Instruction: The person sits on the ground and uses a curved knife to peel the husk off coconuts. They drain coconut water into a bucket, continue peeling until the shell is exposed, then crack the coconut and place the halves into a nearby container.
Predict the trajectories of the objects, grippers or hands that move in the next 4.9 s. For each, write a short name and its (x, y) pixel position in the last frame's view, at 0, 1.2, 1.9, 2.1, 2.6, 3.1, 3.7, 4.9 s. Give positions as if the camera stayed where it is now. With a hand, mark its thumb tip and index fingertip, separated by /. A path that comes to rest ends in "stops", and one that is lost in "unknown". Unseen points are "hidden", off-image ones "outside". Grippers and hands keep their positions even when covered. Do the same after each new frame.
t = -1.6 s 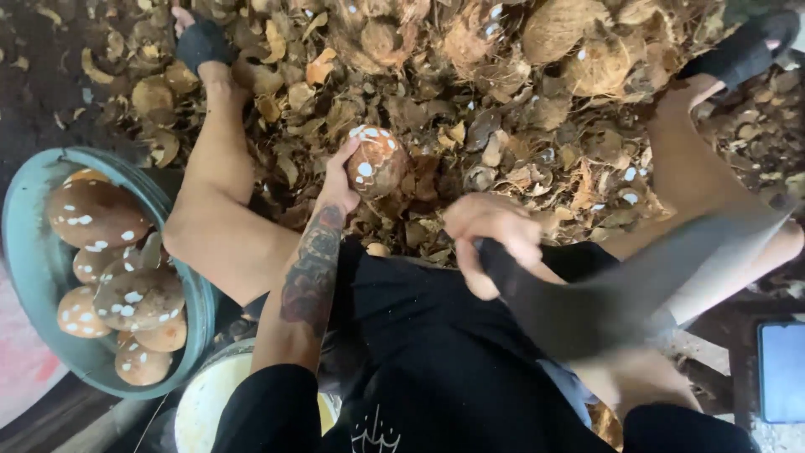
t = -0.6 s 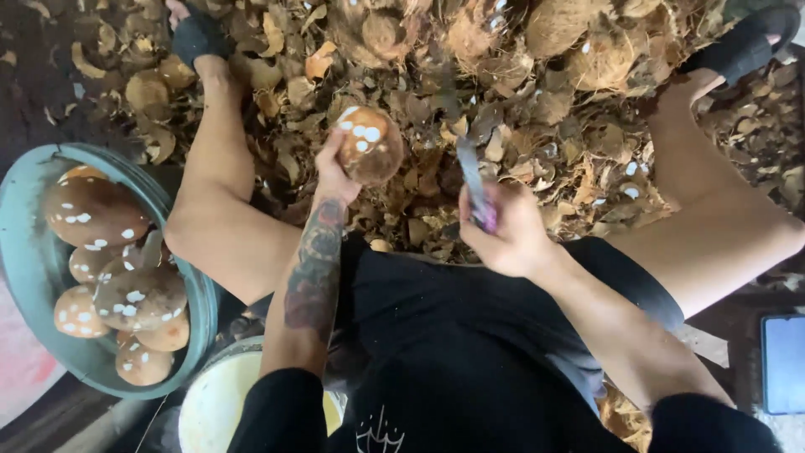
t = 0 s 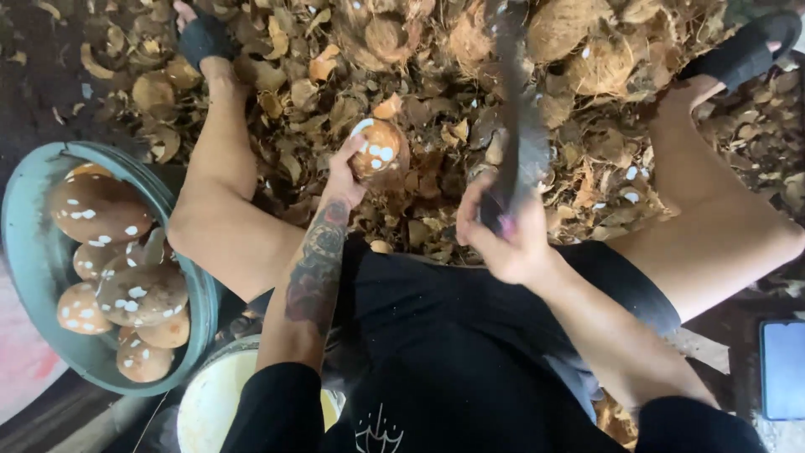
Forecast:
curved knife with dark handle: (518, 145) (564, 159) (625, 319) (459, 201) (432, 184) (623, 305) (593, 247) (457, 172)
left hand: (357, 137)/(367, 131) (347, 126)/(371, 129) (348, 127)/(378, 136) (344, 126)/(376, 132) (349, 125)/(373, 132) (343, 129)/(365, 131) (332, 127)/(355, 129) (323, 124)/(364, 120)
right hand: (461, 223)/(461, 233) (466, 218)/(462, 234) (460, 231)/(459, 234) (463, 234)/(465, 242) (446, 227)/(448, 235) (448, 239)/(450, 237) (445, 236)/(448, 243) (464, 233)/(471, 244)

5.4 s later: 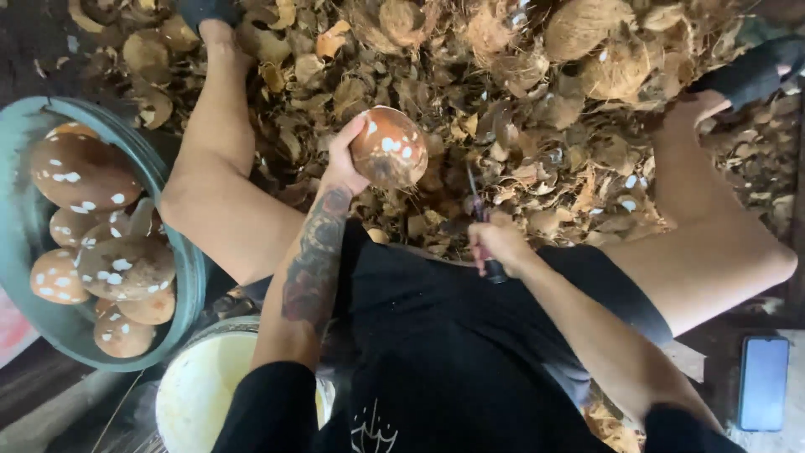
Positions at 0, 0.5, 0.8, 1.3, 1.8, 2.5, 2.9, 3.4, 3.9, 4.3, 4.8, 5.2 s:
curved knife with dark handle: (477, 204) (423, 177) (490, 150) (461, 178) (442, 202) (455, 178) (429, 181) (635, 376) (504, 164) (458, 190) (419, 184) (427, 163)
brown coconut with white chipped spots: (389, 147) (372, 130) (371, 135) (366, 134) (383, 152) (359, 138) (372, 138) (379, 151) (369, 142) (379, 138) (376, 137) (378, 124)
left hand: (360, 111)/(380, 112) (360, 111)/(359, 108) (329, 109)/(351, 109) (316, 100)/(356, 92) (358, 118)/(369, 118) (324, 107)/(356, 104) (351, 113)/(373, 121) (357, 120)/(373, 127) (340, 115)/(362, 116) (350, 118)/(373, 115) (363, 127)/(382, 122) (343, 102)/(370, 100)
right hand: (468, 235)/(471, 245) (441, 227)/(449, 230) (460, 226)/(464, 235) (455, 231)/(464, 249) (450, 248)/(463, 263) (461, 233)/(466, 243) (442, 233)/(442, 230) (463, 249)/(462, 254) (462, 234)/(467, 248) (451, 232)/(454, 237) (444, 239)/(450, 245) (420, 232)/(424, 236)

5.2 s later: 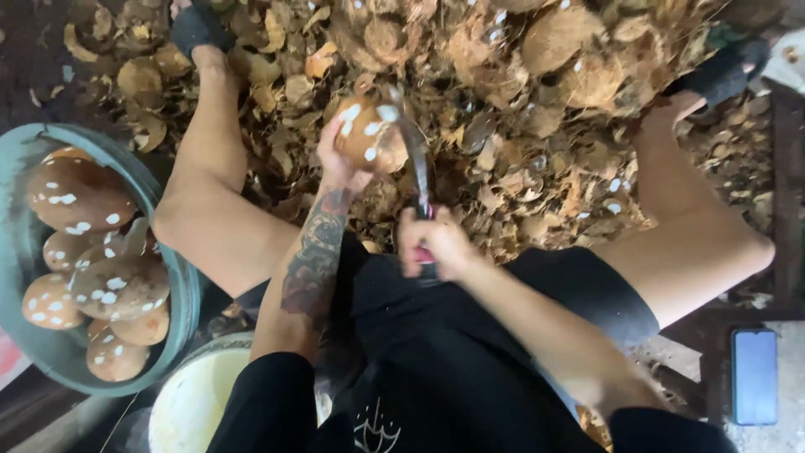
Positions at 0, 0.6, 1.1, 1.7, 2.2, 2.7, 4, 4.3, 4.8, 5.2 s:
curved knife with dark handle: (418, 170) (447, 211) (500, 223) (549, 243) (581, 202) (457, 178) (419, 187) (414, 200) (432, 198) (453, 180)
brown coconut with white chipped spots: (370, 135) (366, 143) (365, 147) (361, 146) (360, 149) (373, 151) (361, 158) (359, 164) (364, 166) (363, 154)
left hand: (335, 115)/(362, 112) (329, 121)/(355, 112) (333, 122)/(356, 121) (334, 128)/(354, 132) (333, 129)/(356, 130) (355, 123)/(373, 121) (344, 142)/(370, 132) (336, 140)/(378, 113) (347, 142)/(378, 126) (338, 144)/(361, 134)
right hand: (413, 237)/(418, 241) (448, 241)/(449, 246) (447, 221)/(448, 229) (453, 218)/(455, 219) (463, 215)/(465, 220) (459, 222)/(466, 230) (461, 258)/(469, 269) (448, 254)/(453, 258) (436, 260)/(445, 260) (431, 263)/(441, 261)

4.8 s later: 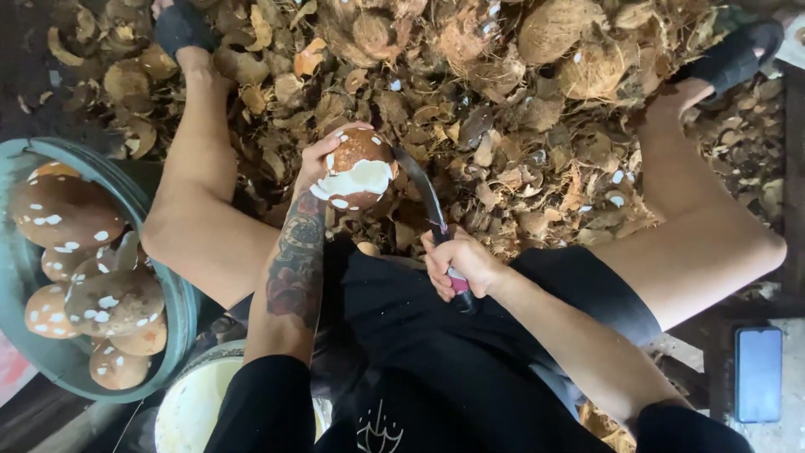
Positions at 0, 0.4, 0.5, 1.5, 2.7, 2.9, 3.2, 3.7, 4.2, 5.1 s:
curved knife with dark handle: (428, 199) (443, 185) (455, 177) (426, 185) (403, 187) (406, 171) (478, 145) (402, 176) (478, 148) (457, 156)
brown coconut with white chipped spots: (358, 166) (356, 153) (364, 164) (373, 133) (393, 152) (404, 157) (405, 162) (403, 154) (397, 155) (356, 147)
broken white coconut half: hidden (352, 207) (358, 212) (366, 224) (366, 224) (366, 224) (366, 224) (366, 224) (366, 224) (384, 206)
left hand: (339, 142)/(371, 124) (330, 145)/(354, 132) (338, 149)/(351, 154) (356, 166)/(358, 141) (385, 174)/(390, 154) (398, 179)/(402, 159) (403, 181)/(399, 159) (396, 178)/(396, 165) (398, 183)/(398, 154) (358, 186)/(359, 181)
right hand: (433, 263)/(443, 262) (427, 270)/(436, 268) (442, 256)/(447, 264) (453, 228)/(451, 213) (449, 225)/(442, 205) (437, 210)/(434, 191) (465, 182)/(467, 185) (446, 211)/(439, 189) (469, 189)/(482, 186) (404, 205)/(409, 189)

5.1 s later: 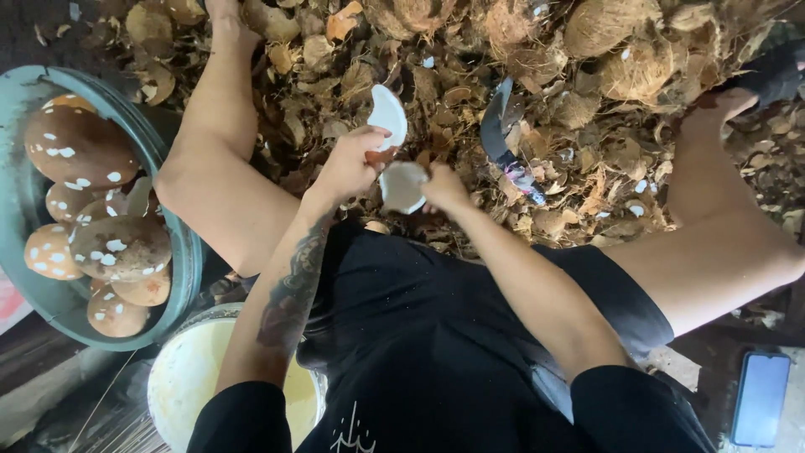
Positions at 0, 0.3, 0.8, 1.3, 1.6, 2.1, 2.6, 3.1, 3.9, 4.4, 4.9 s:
curved knife with dark handle: (499, 145) (499, 145) (499, 145) (499, 145) (499, 145) (499, 145) (499, 145) (499, 145) (499, 145) (486, 139) (516, 144)
brown coconut with white chipped spots: (385, 122) (424, 122) (406, 110) (399, 146) (383, 125) (72, 220) (75, 253) (77, 270) (45, 306) stops
broken white coconut half: (404, 187) (436, 155) (405, 150) (409, 176) (389, 163) (70, 263) (82, 279) (87, 287) (42, 333) stops
left hand: (381, 163)/(384, 158) (395, 158)/(405, 154) (388, 118)/(365, 99) (388, 146)/(391, 114) (360, 129)/(343, 93) (69, 188)/(82, 178) unknown
right hand: (423, 189)/(429, 173) (451, 155)/(451, 145) (432, 125)/(429, 108) (440, 136)/(423, 129) (411, 130)/(405, 94) (61, 171)/(77, 160) (110, 200)/(117, 201) (104, 201)/(116, 201) (540, 32)/(538, 46) (506, 196)/(513, 175) (560, 188)/(549, 174)

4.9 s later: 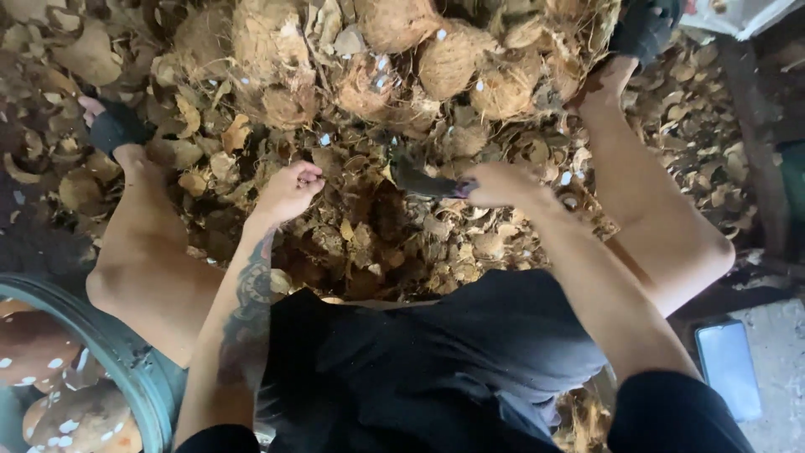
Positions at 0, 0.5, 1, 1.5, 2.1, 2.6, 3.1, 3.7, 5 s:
curved knife with dark handle: (425, 182) (529, 140) (543, 118) (468, 154) (327, 234) (354, 234) (348, 230) (395, 201) hidden
fibrous brown coconut with husk tuft: (398, 20) (402, 5) outside (304, 198) (295, 216) (309, 212) (302, 200) (283, 198) (304, 293)
left hand: (320, 184)/(322, 172) (393, 67)/outside (407, 25)/outside (266, 161)/(297, 153) (251, 200)/(293, 182) (269, 193)/(300, 180) (272, 199)/(295, 188) (243, 203)/(266, 178) (318, 268)/(338, 184)
right hand: (482, 207)/(473, 194) (547, 187)/(553, 151) (549, 174)/(537, 163) (422, 227)/(437, 227) (359, 279)/(359, 292) (375, 262)/(383, 277) (372, 258)/(375, 265) (407, 231)/(420, 227) (323, 109)/(321, 169)

